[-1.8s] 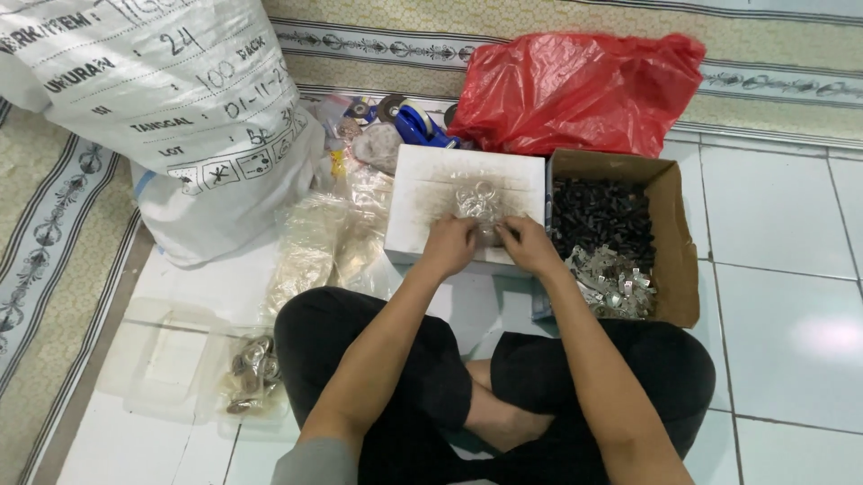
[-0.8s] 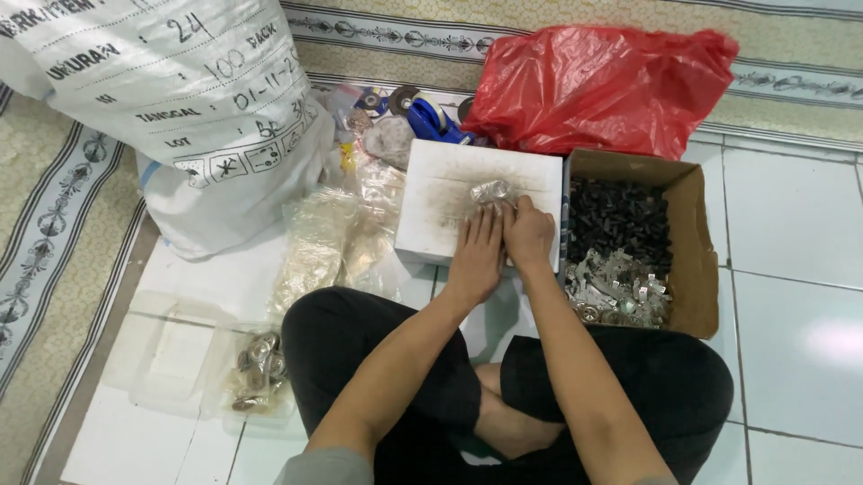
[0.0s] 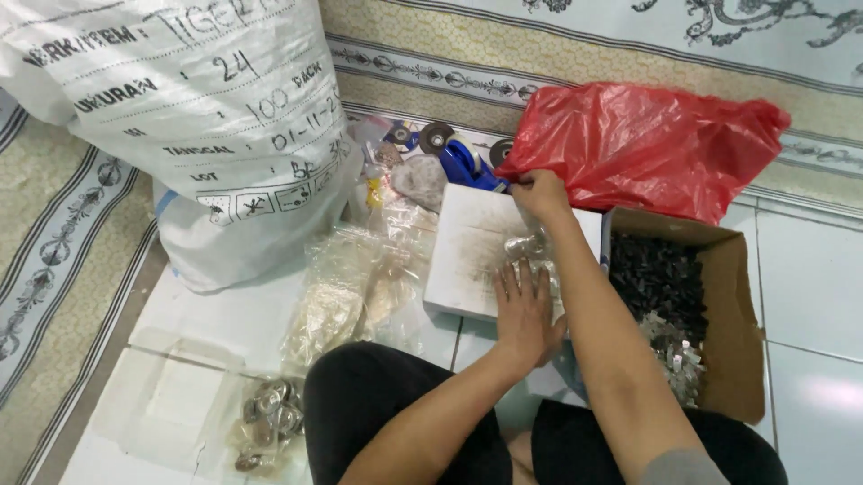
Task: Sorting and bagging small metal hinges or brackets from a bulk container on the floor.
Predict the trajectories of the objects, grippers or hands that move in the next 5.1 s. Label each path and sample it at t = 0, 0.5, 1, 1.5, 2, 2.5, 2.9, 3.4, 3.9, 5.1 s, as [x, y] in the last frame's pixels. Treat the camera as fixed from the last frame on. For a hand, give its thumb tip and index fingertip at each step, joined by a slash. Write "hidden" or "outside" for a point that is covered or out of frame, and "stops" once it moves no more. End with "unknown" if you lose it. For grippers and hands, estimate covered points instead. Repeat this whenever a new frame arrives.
clear plastic bag of metal discs: [526, 253] [521, 254] [523, 257] [528, 253] [526, 252] [532, 252] [532, 260] [531, 259] [533, 259] [531, 270]
strip of clear tape: hidden hidden hidden [502, 171] [503, 176] [531, 182] [541, 254] [534, 255] hidden hidden
left hand: [567, 316]/[541, 271] [557, 325]/[544, 275] [561, 317]/[540, 273] [558, 327]/[541, 269] [561, 325]/[542, 271] [563, 320]/[543, 266] [566, 327]/[545, 271] [568, 327]/[547, 277] [540, 294]/[539, 263] [509, 254]/[486, 246]
right hand: [514, 189]/[519, 179] [506, 170]/[507, 168] [495, 168]/[497, 170] [506, 171]/[507, 175] [506, 183]/[506, 178] [536, 178]/[539, 173] [545, 257]/[548, 253] [533, 266]/[555, 256] [571, 252]/[576, 258] [555, 262]/[562, 260]

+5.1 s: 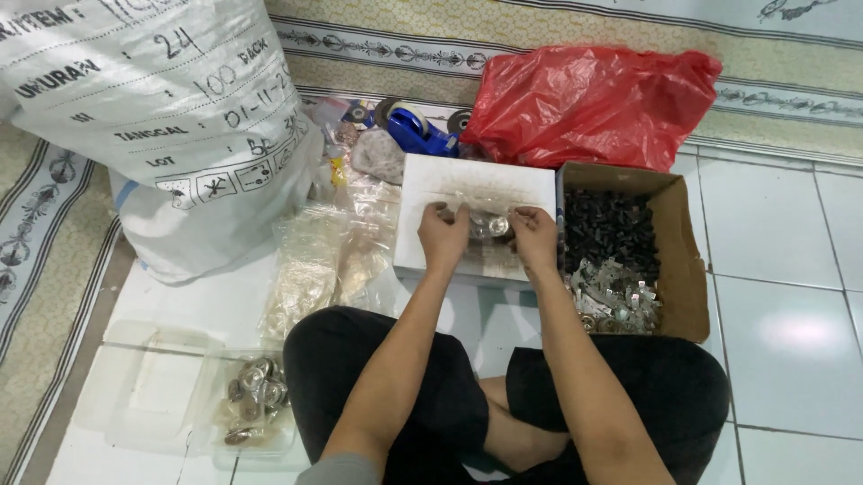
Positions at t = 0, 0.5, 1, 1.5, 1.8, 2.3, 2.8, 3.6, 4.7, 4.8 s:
clear plastic bag of metal discs: [488, 225] [484, 226] [491, 226] [476, 223] [477, 221] [474, 227] [473, 221] [452, 215] [197, 392] [205, 393]
left hand: [465, 208]/[444, 206] [457, 205]/[449, 203] [475, 224]/[466, 193] [474, 249]/[463, 213] [476, 249]/[464, 215] [470, 248]/[448, 218] [441, 212]/[441, 214] [436, 221]/[433, 204] [198, 418]/[166, 402] [226, 386]/[191, 366]
right hand: [511, 216]/[517, 214] [502, 215]/[504, 215] [509, 230]/[509, 203] [480, 262]/[482, 230] [480, 261]/[481, 228] [483, 256]/[493, 229] [491, 217]/[498, 215] [480, 200]/[472, 198] [203, 321]/[191, 303] [205, 317]/[196, 299]

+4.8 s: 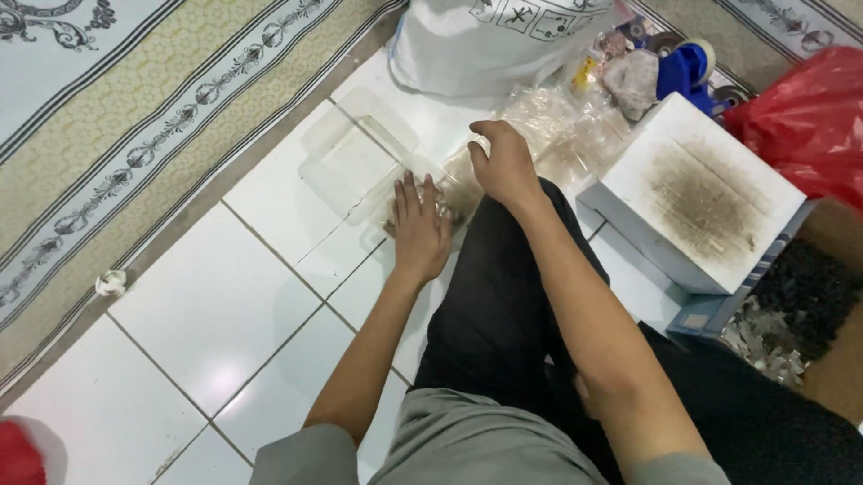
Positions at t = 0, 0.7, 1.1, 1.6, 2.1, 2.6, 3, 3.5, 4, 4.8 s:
clear plastic bag of metal discs: [418, 205] [420, 234] stops
bunch of round silver metal discs: hidden hidden hidden hidden hidden [852, 407] [862, 392] [844, 361] [778, 278] [748, 246]
left hand: [446, 211]/[427, 177] [644, 236]/[624, 206] [775, 353]/[783, 333] [779, 356]/[785, 337] [806, 366]/[824, 350] [738, 375]/[733, 376] [796, 378]/[798, 370] [799, 348]/[799, 329] [744, 273]/[746, 257] [798, 348]/[815, 341]
right hand: [474, 145]/[474, 127] [812, 365]/[822, 360] [759, 369]/[762, 354] [743, 352]/[741, 340] [757, 384]/[748, 371] [825, 406]/[819, 404] [821, 386]/[819, 390] [815, 360]/[817, 360] [761, 281]/[767, 277] [746, 393]/[775, 396]

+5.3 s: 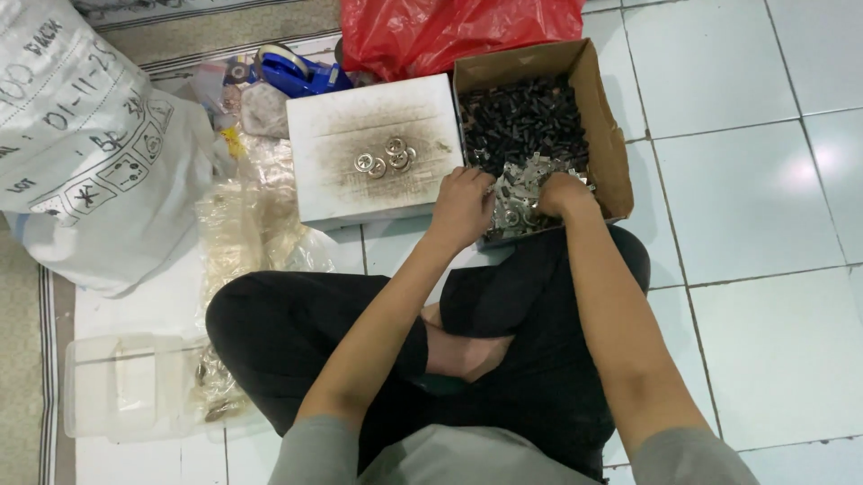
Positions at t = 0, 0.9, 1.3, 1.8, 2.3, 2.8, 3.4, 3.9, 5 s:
bunch of round silver metal discs: hidden [536, 167] [438, 145] [394, 151] stops
bunch of round silver metal discs: hidden hidden hidden hidden hidden [563, 187] [558, 164] [536, 164] [532, 158]
left hand: [491, 194]/[493, 182] [526, 174]/[525, 175] [438, 155]/[431, 154] [371, 154]/[363, 137] [513, 193]/[514, 203] [517, 199]/[518, 201] [556, 170]/[553, 166] [546, 176]/[545, 165] [535, 166]/[535, 166]
right hand: [546, 203]/[551, 199] [537, 164]/[545, 171] [444, 142]/[454, 148] [460, 136]/[464, 132] [545, 202]/[544, 200] [565, 201]/[569, 194] [569, 176]/[571, 178] [570, 201]/[579, 199] [571, 224]/[578, 222]

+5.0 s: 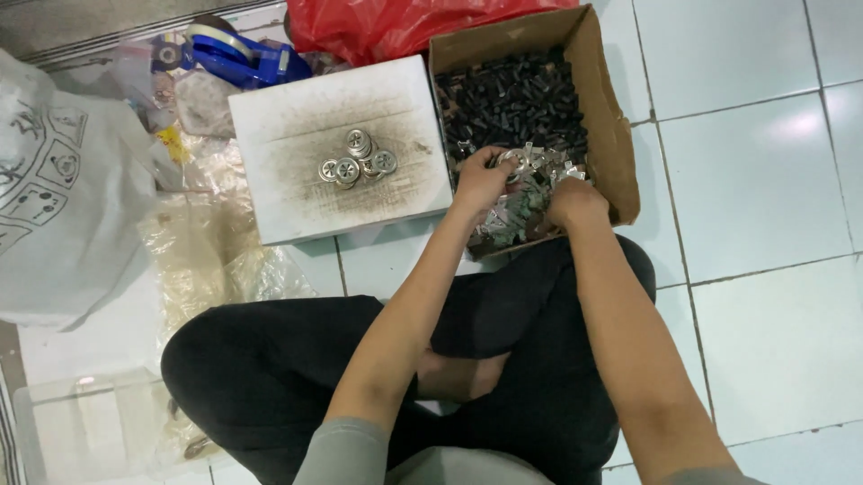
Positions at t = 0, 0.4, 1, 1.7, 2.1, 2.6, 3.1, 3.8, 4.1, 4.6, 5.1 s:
bunch of round silver metal discs: [510, 160] [505, 163] [502, 166] [344, 154] [333, 158] [339, 155] stops
left hand: [514, 157]/[514, 156] [505, 155]/[508, 149] [494, 151]/[496, 149] [338, 155]/[341, 138] [317, 150]/[309, 130] [351, 158]/[337, 127] [331, 144]/[312, 127] [424, 166]/[430, 160] [492, 165]/[492, 147] [493, 167]/[495, 162] [489, 180]/[488, 191]
right hand: [554, 214]/[562, 211] [555, 192]/[561, 180] [511, 161]/[513, 153] [374, 139]/[376, 132] [388, 138]/[373, 125] [512, 180]/[507, 167] [512, 193]/[498, 190] [481, 188]/[480, 180] [501, 163]/[501, 168] [528, 194]/[532, 171] [537, 185]/[536, 176]

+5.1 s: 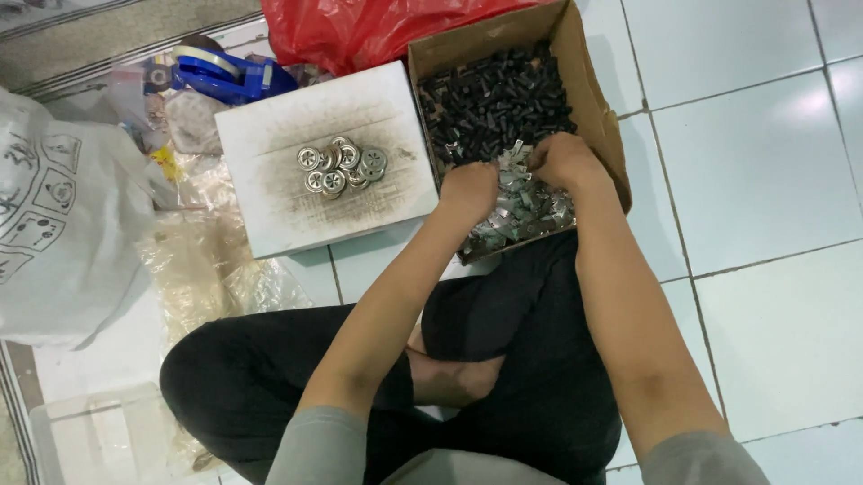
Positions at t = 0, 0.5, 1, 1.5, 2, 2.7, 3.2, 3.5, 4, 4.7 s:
bunch of round silver metal discs: [487, 162] [485, 160] [483, 158] [478, 141] [476, 140] [490, 140] [478, 135] [464, 139] [345, 149] [336, 149]
left hand: [486, 177]/[485, 188] [482, 192]/[480, 201] [483, 171]/[486, 156] [482, 143]/[483, 131] [475, 138]/[479, 129] [491, 139]/[489, 130] [481, 141]/[478, 126] [456, 141]/[465, 124] [325, 164]/[318, 145] [469, 183]/[481, 180]
right hand: [536, 179]/[534, 169] [516, 171]/[508, 162] [524, 163]/[526, 157] [505, 169]/[508, 157] [517, 161]/[523, 153] [508, 140]/[512, 144] [503, 136]/[509, 131] [470, 131]/[476, 133] [352, 140]/[357, 135] [503, 174]/[492, 168]

